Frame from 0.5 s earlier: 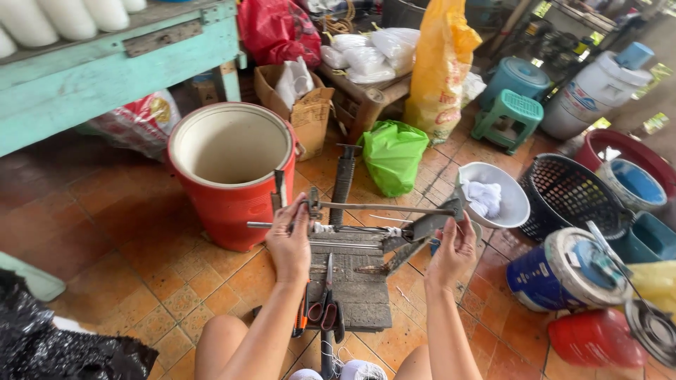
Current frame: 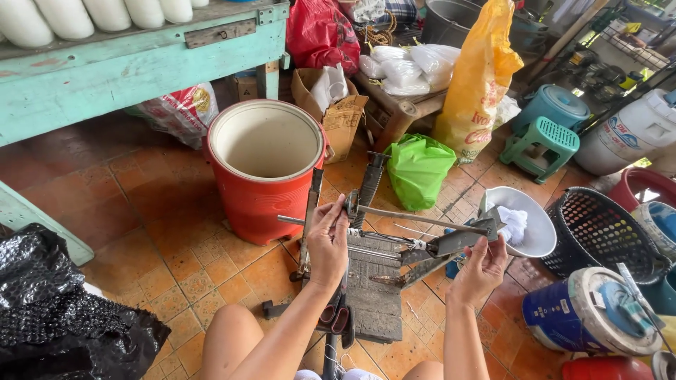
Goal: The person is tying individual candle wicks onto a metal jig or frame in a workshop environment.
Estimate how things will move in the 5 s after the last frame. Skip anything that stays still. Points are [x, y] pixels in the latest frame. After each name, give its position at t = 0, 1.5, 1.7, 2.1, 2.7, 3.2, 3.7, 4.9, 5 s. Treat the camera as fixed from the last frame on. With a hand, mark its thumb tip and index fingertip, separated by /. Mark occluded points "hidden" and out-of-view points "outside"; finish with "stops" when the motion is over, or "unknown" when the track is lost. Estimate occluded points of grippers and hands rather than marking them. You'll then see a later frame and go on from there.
thin white candle wick string: [414, 230] [338, 216] [340, 215] [342, 222] [341, 222] [339, 228] [338, 229] hidden hidden
left hand: [345, 214]/[344, 196] [339, 218]/[337, 221] [343, 221]/[342, 223] [334, 216]/[337, 215] [337, 228]/[342, 222] [340, 232]/[338, 233] [338, 231]/[340, 230] [346, 220]/[345, 228] [336, 225]/[345, 229]
right hand: [483, 240]/[500, 236] [335, 225]/[337, 191] [343, 230]/[341, 195] [345, 231]/[344, 195] [343, 234]/[340, 194] [346, 237]/[339, 204] [341, 236]/[339, 215] stops

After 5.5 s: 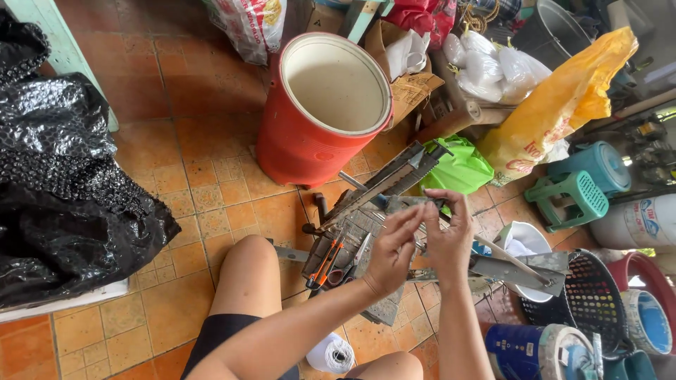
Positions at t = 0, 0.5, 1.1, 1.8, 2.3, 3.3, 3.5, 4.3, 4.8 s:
thin white candle wick string: [433, 209] [424, 203] [426, 202] [426, 200] [425, 206] hidden hidden [500, 254] [502, 253]
left hand: [409, 236]/[425, 208] [407, 208]/[420, 196] [428, 201]/[432, 197] [422, 200]/[426, 198] [421, 205]/[422, 207] [432, 204]/[435, 191] [446, 213]/[441, 190] [438, 207]/[435, 181] [440, 208]/[438, 183]
right hand: [431, 203]/[431, 196] [427, 201]/[430, 194] [421, 204]/[428, 194] [427, 205]/[435, 189] [425, 212]/[435, 196] [459, 237]/[503, 215] [542, 279]/[580, 301] [537, 278]/[553, 278] [543, 275]/[560, 275]

